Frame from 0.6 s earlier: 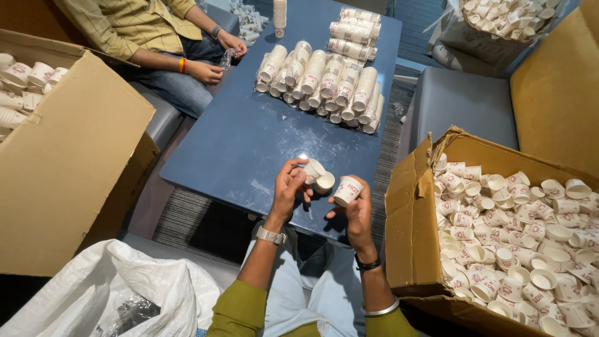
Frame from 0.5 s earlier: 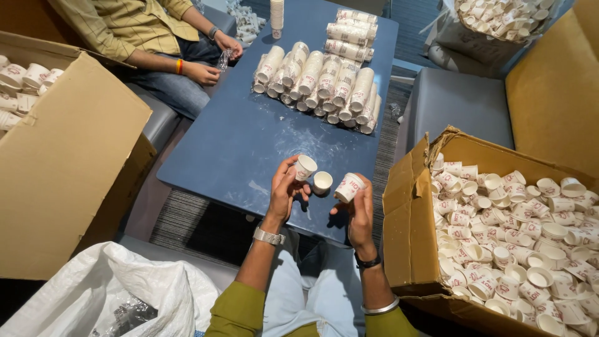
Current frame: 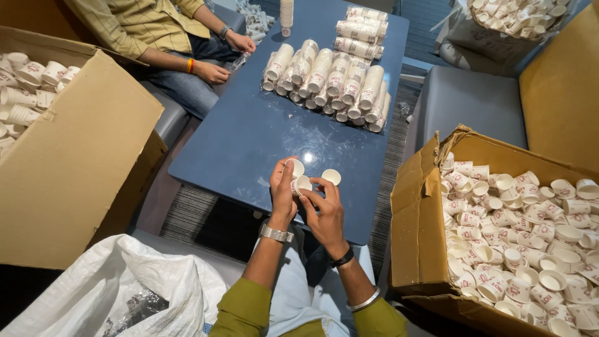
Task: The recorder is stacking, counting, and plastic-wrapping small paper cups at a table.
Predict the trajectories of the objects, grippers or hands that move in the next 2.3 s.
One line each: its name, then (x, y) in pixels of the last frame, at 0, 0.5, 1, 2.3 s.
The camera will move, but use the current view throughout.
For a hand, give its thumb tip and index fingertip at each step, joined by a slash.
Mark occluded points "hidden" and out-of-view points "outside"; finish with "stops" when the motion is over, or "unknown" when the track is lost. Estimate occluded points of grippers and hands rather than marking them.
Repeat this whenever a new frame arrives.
white printed paper cup: (294, 168) (296, 170) (301, 170) (331, 178)
white printed paper cup: (304, 184) (335, 171) (330, 176) hidden
left hand: (288, 161)/(296, 158) (291, 163)/(298, 161) (290, 164)/(303, 161) (309, 171)/(321, 163)
right hand: (300, 198)/(300, 189) (345, 184)/(340, 175) (308, 201)/(310, 194) (341, 198)/(334, 180)

